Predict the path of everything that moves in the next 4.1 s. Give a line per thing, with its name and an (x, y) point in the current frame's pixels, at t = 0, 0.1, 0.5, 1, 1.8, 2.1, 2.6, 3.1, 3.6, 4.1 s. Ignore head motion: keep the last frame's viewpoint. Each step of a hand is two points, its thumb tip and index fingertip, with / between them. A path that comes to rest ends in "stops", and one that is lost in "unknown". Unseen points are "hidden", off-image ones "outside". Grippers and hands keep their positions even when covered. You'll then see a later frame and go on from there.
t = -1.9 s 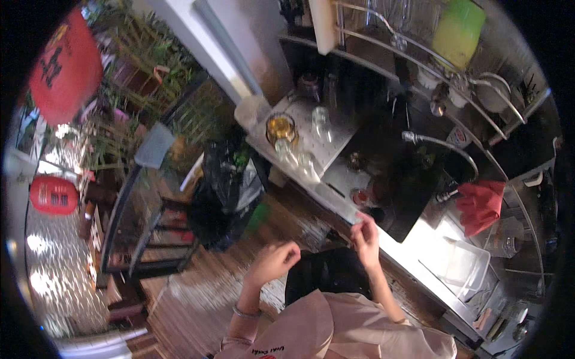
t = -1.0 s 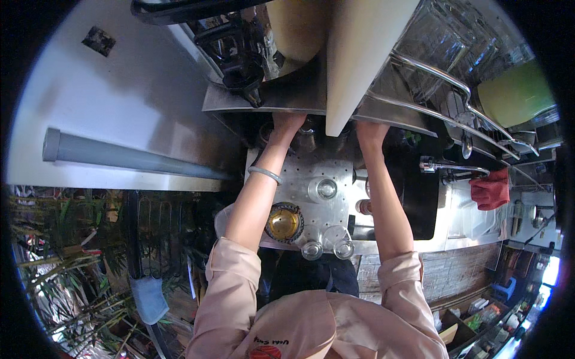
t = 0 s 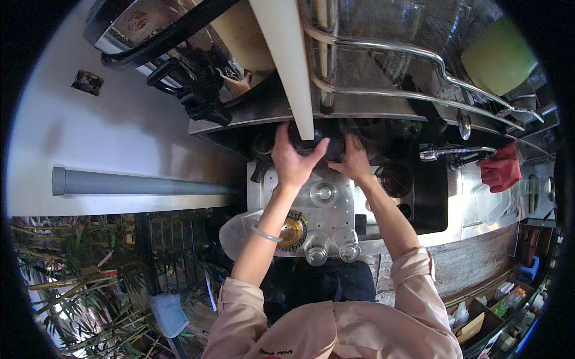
stack of black cups: (316, 142) (308, 147) (383, 261) (478, 295) (529, 208) (530, 161) (523, 151) (522, 149) hidden hidden
left hand: (326, 141)/(296, 118) (305, 147)/(273, 126) (288, 226)/(306, 196) (472, 275)/(475, 275) (504, 234)/(501, 231) (500, 236)/(498, 232) (509, 237)/(507, 236) (514, 235)/(511, 234) (498, 258)/(497, 258) (422, 323)/(420, 325)
right hand: (330, 164)/(346, 129) (339, 169)/(349, 132) (408, 305)/(459, 293) (472, 321)/(508, 304) (521, 213)/(528, 210) (522, 166)/(531, 168) (519, 152)/(528, 154) (518, 145)/(528, 148) (509, 214)/(518, 203) (443, 287)/(448, 277)

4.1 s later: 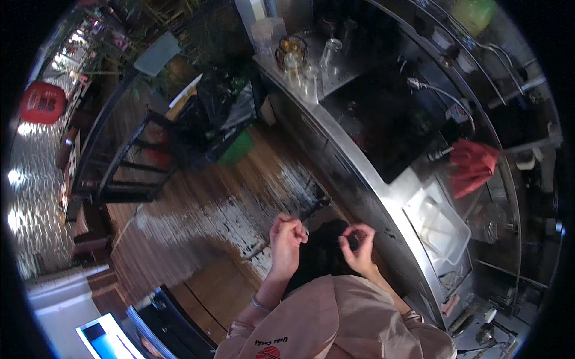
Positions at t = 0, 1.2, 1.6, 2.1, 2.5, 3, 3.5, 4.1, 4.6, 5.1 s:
stack of black cups: hidden hidden hidden (292, 25) (297, 61) (259, 57) (291, 57) (277, 57) (246, 69) (252, 78)
left hand: (294, 221)/(291, 222) (351, 15)/(352, 13) (334, 14)/(335, 4) (289, 48)/(281, 21) (296, 67)/(303, 44) (280, 68)/(283, 47) (288, 64)/(290, 41) (275, 58)/(275, 41) (244, 70)/(249, 50) (250, 79)/(267, 58)
right hand: (340, 239)/(355, 227) (364, 69)/(390, 70) (366, 65)/(388, 83) (318, 21)/(306, 6) (305, 18)/outside (367, 66)/(373, 48) (373, 68)/(394, 76) (344, 19)/(364, 20) (354, 40)/(372, 32) (376, 40)/(392, 53)

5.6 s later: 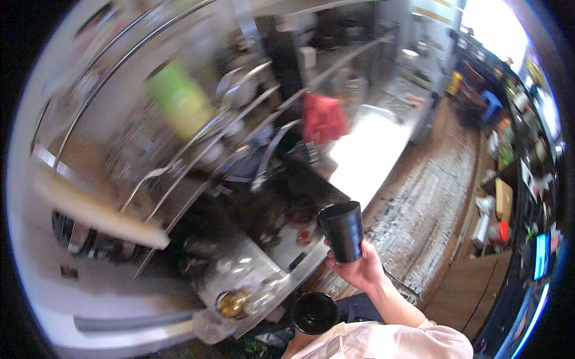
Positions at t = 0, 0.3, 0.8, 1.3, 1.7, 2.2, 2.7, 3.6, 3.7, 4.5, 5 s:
stack of black cups: (314, 313) (386, 260) (448, 184) (428, 104) (377, 76) (371, 83) hidden hidden hidden hidden hidden
black cup: (342, 232) (473, 218) hidden hidden hidden hidden hidden hidden hidden hidden hidden
left hand: (333, 317)/(320, 296) (402, 275)/(405, 252) (440, 199)/(436, 182) (427, 125)/(414, 107) (420, 120)/(408, 114) (428, 133)/(420, 132) (434, 228)/(431, 232) (208, 283)/(188, 281) (189, 263)/(169, 262) (176, 234)/(165, 232) (183, 284)/(169, 280)
right hand: (361, 242)/(335, 232) (454, 240)/(460, 210) (462, 186)/(468, 145) (419, 118)/(418, 108) (379, 87)/(379, 77) (372, 89)/(374, 73) (415, 197)/(399, 189) (251, 229)/(245, 201) (237, 228)/(232, 198) (213, 208)/(210, 189) (229, 253)/(228, 227)

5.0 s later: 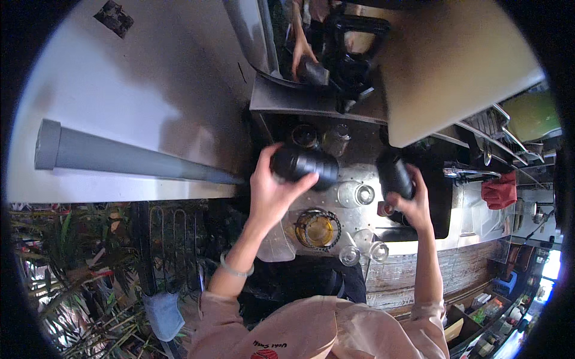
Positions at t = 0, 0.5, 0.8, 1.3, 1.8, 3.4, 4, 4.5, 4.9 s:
stack of black cups: (304, 167) (371, 287) (345, 300) (296, 314) (307, 297) (397, 266) (448, 290) (504, 261) (520, 196)
left hand: (317, 177)/(287, 146) (364, 308)/(356, 261) (356, 307)/(336, 277) (320, 303)/(293, 290) (318, 285)/(295, 271) (335, 294)/(333, 272) (443, 305)/(452, 292) (496, 262)/(503, 252) (538, 279)/(535, 278)
right hand: (388, 194)/(399, 166) (389, 303)/(374, 274) (368, 138)/(375, 106) (326, 102)/(345, 71) (339, 298)/(324, 294) (439, 313)/(446, 308) (474, 331)/(496, 330) (497, 260)/(502, 255) (512, 197)/(518, 199)

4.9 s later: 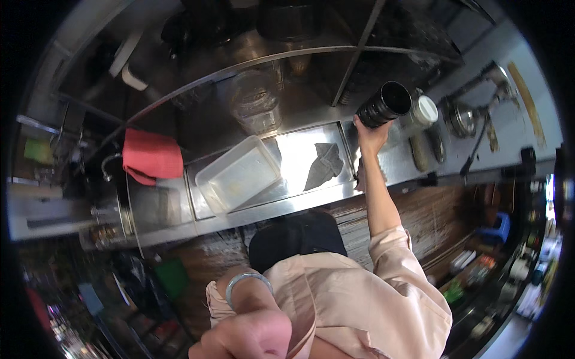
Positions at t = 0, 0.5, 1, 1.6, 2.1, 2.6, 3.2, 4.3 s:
stack of black cups: (384, 105) (373, 81) hidden hidden hidden hidden hidden hidden
left hand: outside/(279, 347) (402, 305)/(389, 295) outside/(282, 347) outside (74, 222)/(73, 224) (100, 165)/(96, 158) (85, 186)/(79, 177) (88, 260)/(77, 250)
right hand: (356, 117)/(386, 112) (360, 93)/(389, 85) (339, 143)/(362, 130) (185, 277)/(175, 265) (129, 237)/(127, 224) (143, 245)/(145, 242) (116, 238)/(116, 232) (98, 187)/(99, 173)

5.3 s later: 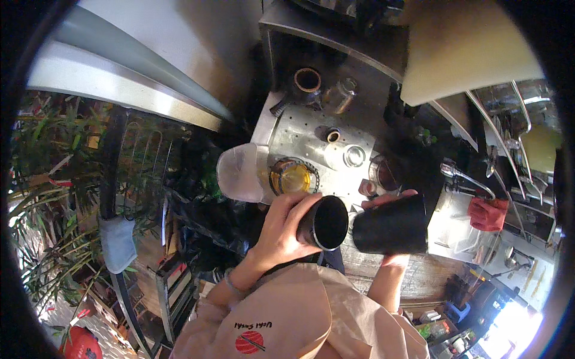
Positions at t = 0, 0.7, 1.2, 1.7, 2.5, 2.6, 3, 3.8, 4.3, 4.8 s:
stack of black cups: (322, 223) (276, 264) (278, 255) (293, 256) (242, 277) (240, 279) (255, 272) (407, 328) (460, 298) (483, 246)
left hand: (324, 239)/(315, 196) (288, 256)/(256, 235) (299, 248)/(266, 220) (286, 235)/(265, 210) (229, 239)/(239, 241) (231, 238)/(236, 240) (257, 251)/(251, 232) (389, 317)/(403, 307) (439, 300)/(447, 291) (475, 256)/(483, 243)
right hand: (380, 264)/(398, 189) (332, 52)/(344, 34) (406, 146)/(411, 134) (323, 276)/(310, 220) (329, 47)/(336, 36) (350, 51)/(359, 43) (431, 211)/(409, 190) (408, 346)/(435, 341) (456, 321)/(478, 310) (497, 250)/(502, 261)

